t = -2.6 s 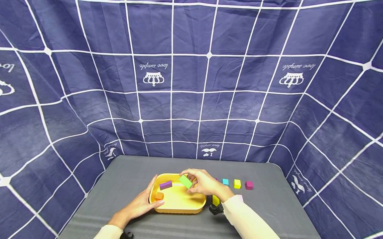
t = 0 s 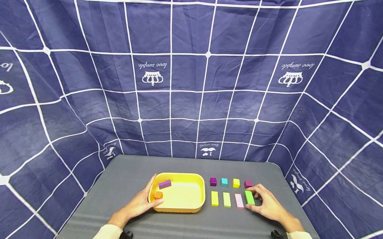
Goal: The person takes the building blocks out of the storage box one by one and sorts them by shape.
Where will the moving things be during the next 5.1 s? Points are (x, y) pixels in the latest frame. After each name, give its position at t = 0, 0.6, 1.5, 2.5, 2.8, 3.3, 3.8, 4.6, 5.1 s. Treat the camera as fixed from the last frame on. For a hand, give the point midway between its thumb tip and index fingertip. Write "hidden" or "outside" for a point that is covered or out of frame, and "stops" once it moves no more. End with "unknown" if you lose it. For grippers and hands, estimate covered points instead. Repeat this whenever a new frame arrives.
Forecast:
right hand: (245, 202) (249, 204) (246, 197) (204, 185) (188, 183) (171, 186) (157, 195) (155, 201) (156, 201)

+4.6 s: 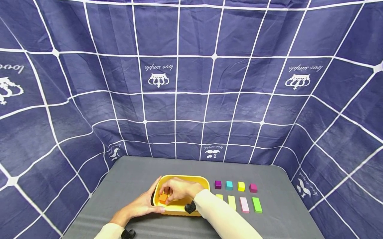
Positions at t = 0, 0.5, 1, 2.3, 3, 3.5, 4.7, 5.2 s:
orange cube block: (163, 199) (164, 198) (167, 195) (186, 184) (209, 182) (229, 180) (260, 182) (263, 186)
right hand: (160, 203) (161, 203) (163, 198) (182, 188) (206, 186) (228, 183) (259, 185) (262, 189)

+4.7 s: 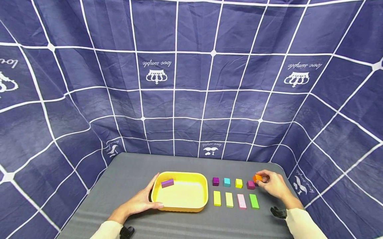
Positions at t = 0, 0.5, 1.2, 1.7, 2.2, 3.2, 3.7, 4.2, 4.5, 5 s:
orange cube block: (257, 179) (260, 183) (262, 185) stops
right hand: (256, 182) (259, 186) (261, 188) (256, 182) (240, 178) (194, 178) (174, 181) (166, 187) (165, 188) (168, 187)

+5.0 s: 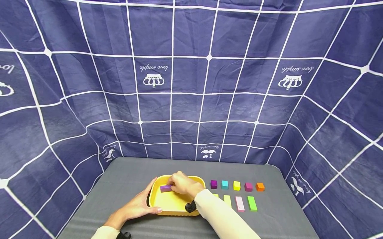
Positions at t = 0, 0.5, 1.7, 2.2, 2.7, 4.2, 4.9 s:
purple rectangular block: (166, 189) (169, 185) (193, 186) (206, 187) (216, 188) (254, 193) (263, 200)
right hand: (166, 190) (169, 186) (189, 183) (200, 183) (209, 192) (248, 197) (259, 203)

